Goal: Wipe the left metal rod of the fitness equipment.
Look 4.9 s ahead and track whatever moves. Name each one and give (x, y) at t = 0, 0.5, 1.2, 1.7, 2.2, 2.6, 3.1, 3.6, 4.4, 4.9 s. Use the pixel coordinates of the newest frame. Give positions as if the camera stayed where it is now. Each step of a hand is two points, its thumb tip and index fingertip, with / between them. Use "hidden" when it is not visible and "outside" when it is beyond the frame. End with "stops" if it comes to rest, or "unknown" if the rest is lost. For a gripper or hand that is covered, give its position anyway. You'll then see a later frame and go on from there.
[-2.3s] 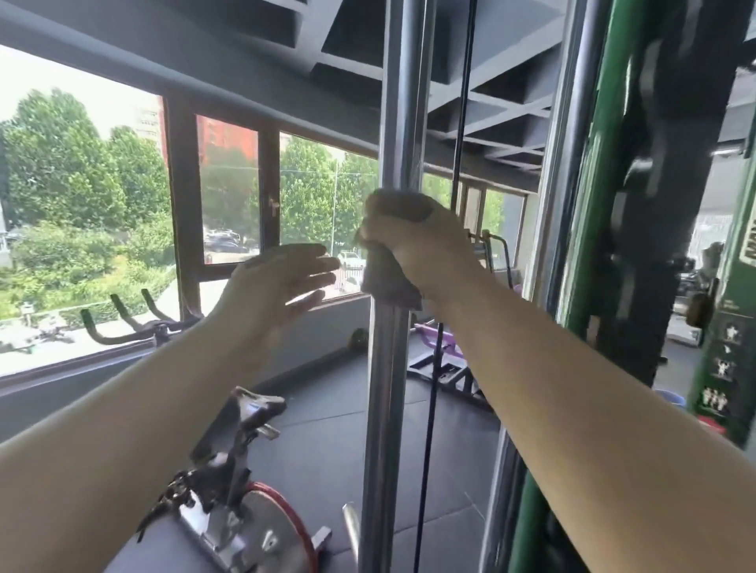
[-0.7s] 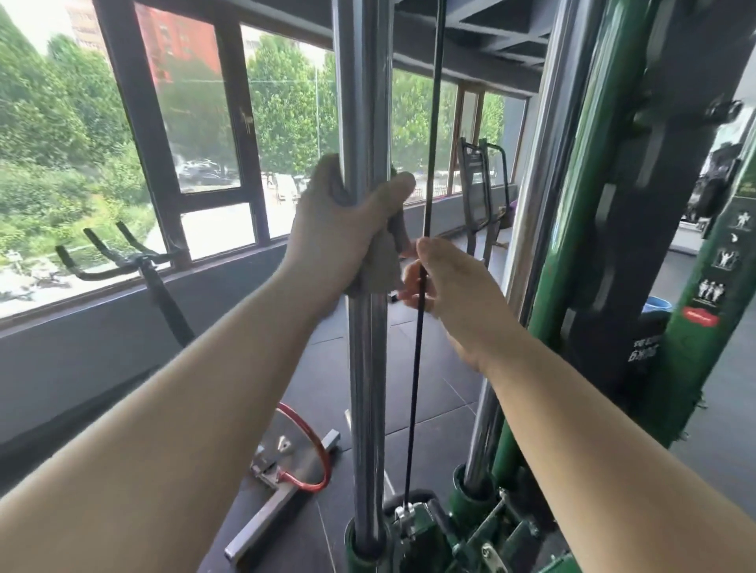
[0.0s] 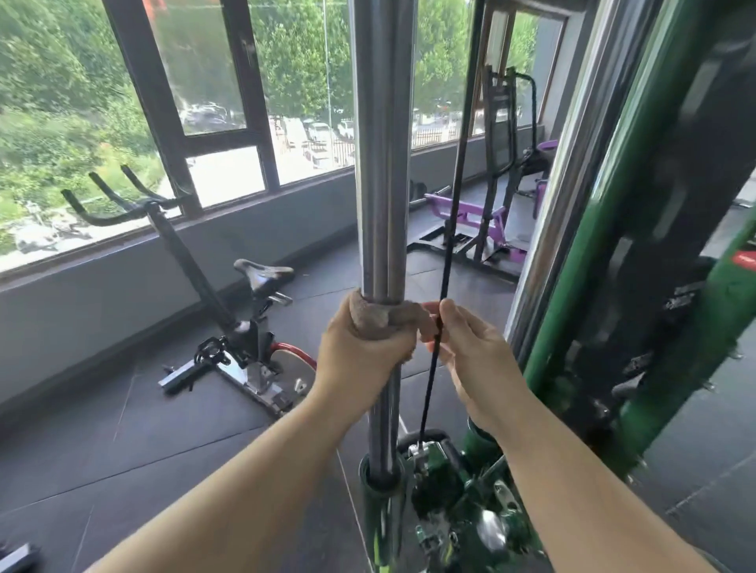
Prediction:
gray-brown cleaning cloth: (385, 317) (385, 362) (383, 444) (384, 456) (378, 458) (445, 304) (402, 332) (402, 393) (402, 468) (406, 466)
left hand: (417, 333)/(400, 311) (404, 375)/(406, 351) (413, 454)/(394, 431) (409, 455)/(388, 433) (398, 465)/(373, 431) (333, 362)/(347, 335) (370, 389)/(374, 369) (377, 407)/(390, 407) (367, 497)/(378, 450) (372, 496)/(387, 457)
right hand: (437, 297)/(410, 314) (434, 338)/(416, 365) (427, 370)/(416, 401) (432, 376)/(419, 405) (424, 440)/(417, 445) (447, 322)/(451, 289) (419, 305)/(402, 270) (406, 380)/(405, 343) (405, 490)/(396, 455) (406, 498)/(398, 464)

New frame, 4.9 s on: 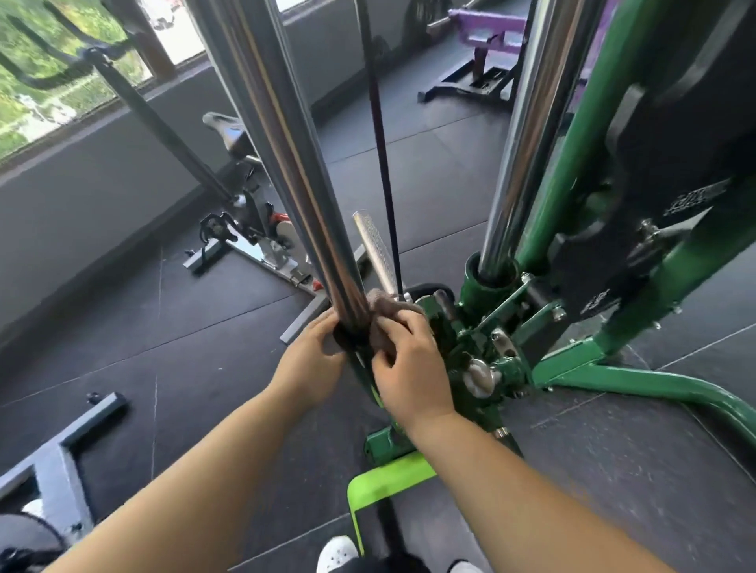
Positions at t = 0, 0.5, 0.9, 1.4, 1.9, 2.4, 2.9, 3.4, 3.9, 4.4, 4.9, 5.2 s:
gray-brown cleaning cloth: (385, 319) (375, 353) (324, 379) (344, 298) (329, 342) (377, 336) (376, 331) (371, 327) (391, 353) (395, 377) (409, 350) (405, 384)
left hand: (347, 350)/(363, 311) (317, 351)/(347, 316) (323, 366)/(327, 353) (347, 285)/(365, 305) (334, 343)/(323, 333) (336, 314)/(354, 315) (344, 318)/(368, 294) (350, 313)/(379, 301) (336, 319)/(357, 300) (341, 334)/(372, 322) (351, 361)/(385, 348) (354, 346)/(381, 350)
right hand: (384, 350)/(376, 317) (363, 361)/(368, 347) (337, 380)/(328, 352) (371, 356)/(372, 333) (361, 345)/(363, 336) (384, 342)/(372, 307) (389, 338)/(379, 295) (386, 323)/(354, 321) (399, 369)/(398, 334) (401, 374)/(392, 346) (416, 354)/(401, 338) (406, 381)/(399, 368)

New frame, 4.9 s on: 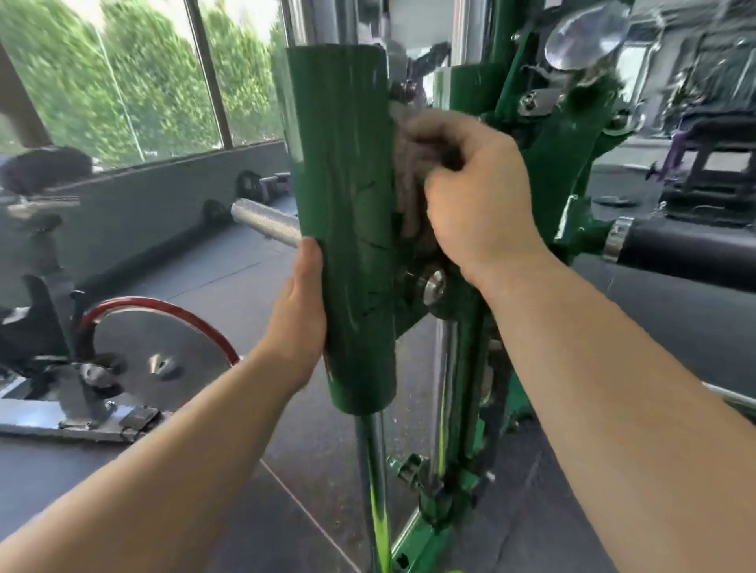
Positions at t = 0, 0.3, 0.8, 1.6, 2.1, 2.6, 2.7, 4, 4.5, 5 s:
gray-brown cleaning cloth: (413, 175) (409, 309) (400, 329) (378, 308) (359, 362) (358, 383) (344, 346) (406, 175) (404, 418) (335, 328)
left hand: (314, 218)/(356, 248) (302, 242)/(350, 254) (291, 185)/(367, 201) (309, 212)/(367, 236) (295, 224)/(353, 223) (272, 238)/(335, 232) (283, 239)/(339, 232) (304, 267)/(327, 229) (318, 323)/(326, 278) (325, 318)/(319, 277)
right hand: (427, 179)/(397, 138) (407, 308)/(392, 272) (405, 345)/(396, 293) (393, 315)/(389, 251) (376, 376)/(345, 342) (374, 410)/(331, 385) (373, 370)/(326, 337) (419, 176)/(411, 120) (425, 401)/(399, 392) (431, 292)/(401, 287)

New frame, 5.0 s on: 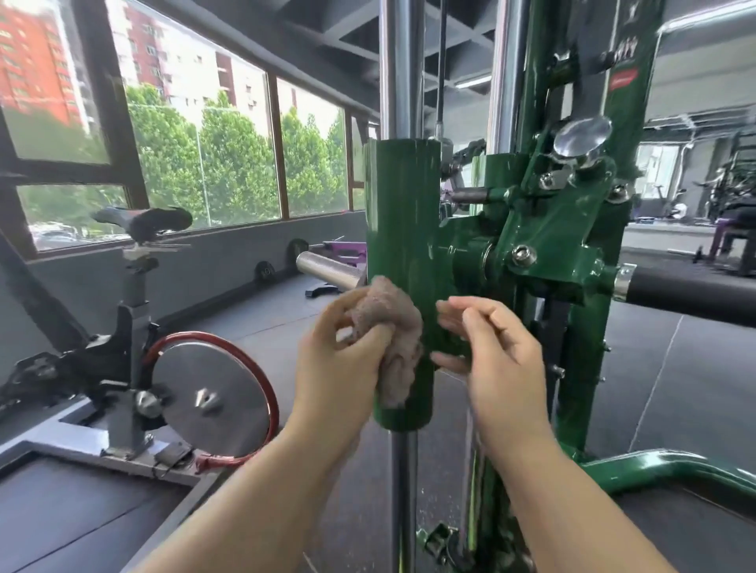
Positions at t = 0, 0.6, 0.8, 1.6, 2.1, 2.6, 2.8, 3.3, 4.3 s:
gray-brown cleaning cloth: (390, 333) (419, 194) (422, 242) (395, 406) (351, 361) (350, 291) (348, 391) (351, 355) (358, 283)
left hand: (382, 325)/(382, 291) (434, 236)/(416, 145) (429, 273)/(440, 242) (415, 417)/(385, 373) (360, 345)/(374, 354) (357, 286)/(373, 291) (360, 372)/(389, 394) (366, 275)/(391, 287) (361, 255)/(390, 268)
right hand: (467, 312)/(444, 304) (447, 324)/(420, 329) (449, 353)/(428, 357) (431, 387)/(390, 397) (429, 321)/(425, 314) (417, 243)/(432, 224) (424, 264)/(438, 239) (424, 263)/(438, 236) (422, 273)/(439, 236)

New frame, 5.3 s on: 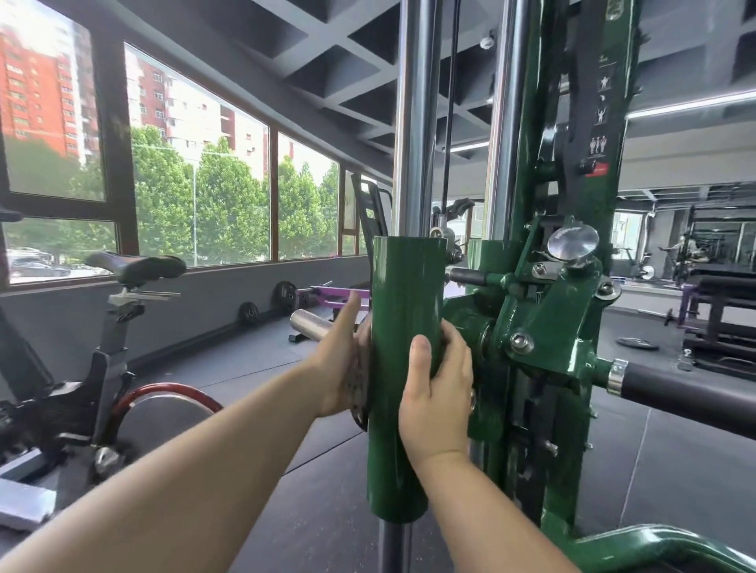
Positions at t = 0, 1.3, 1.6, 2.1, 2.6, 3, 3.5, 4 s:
gray-brown cleaning cloth: (360, 360) (379, 393) (387, 481) (439, 464) (429, 522) (426, 528) (415, 542) (409, 551)
left hand: (357, 288)/(412, 327) (396, 396)/(370, 337) (385, 527)/(396, 473) (373, 453)/(385, 427) (364, 554)/(398, 499) (369, 548)/(390, 524) outside/(388, 526) (385, 549)/(393, 524)
right hand: (425, 340)/(432, 316) (424, 415)/(424, 390) (405, 463)/(387, 470) (439, 485)/(421, 458) (421, 542)/(407, 538) (413, 525)/(406, 488) (414, 531)/(396, 512) (420, 540)/(411, 506)

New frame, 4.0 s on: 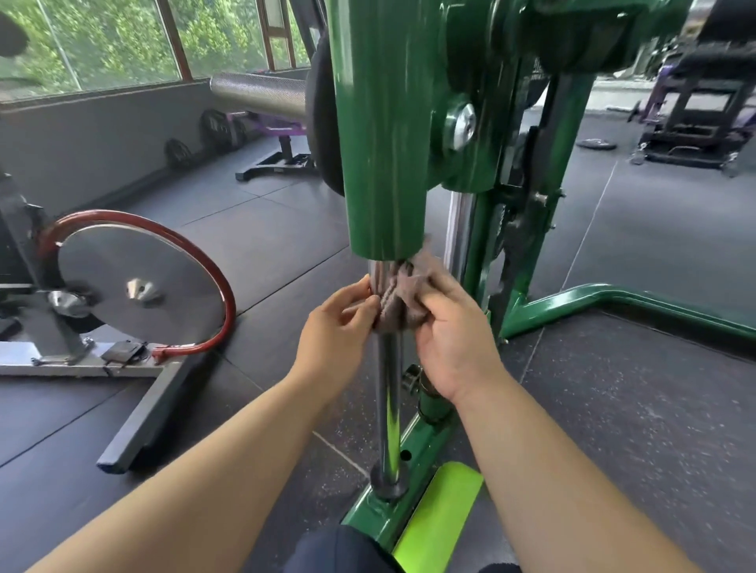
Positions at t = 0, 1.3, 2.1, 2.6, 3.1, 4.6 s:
gray-brown cleaning cloth: (404, 295) (394, 477) (404, 458) (396, 507) (413, 479) (391, 439)
left hand: (379, 298)/(384, 280) (373, 395)/(390, 401) (412, 471)/(404, 449) (374, 498)/(385, 487) (395, 498)/(397, 490) (384, 428)/(385, 419)
right hand: (415, 284)/(403, 254) (406, 468)/(398, 430) (398, 466)/(400, 440) (410, 506)/(397, 468) (420, 478)/(411, 469) (422, 484)/(412, 469)

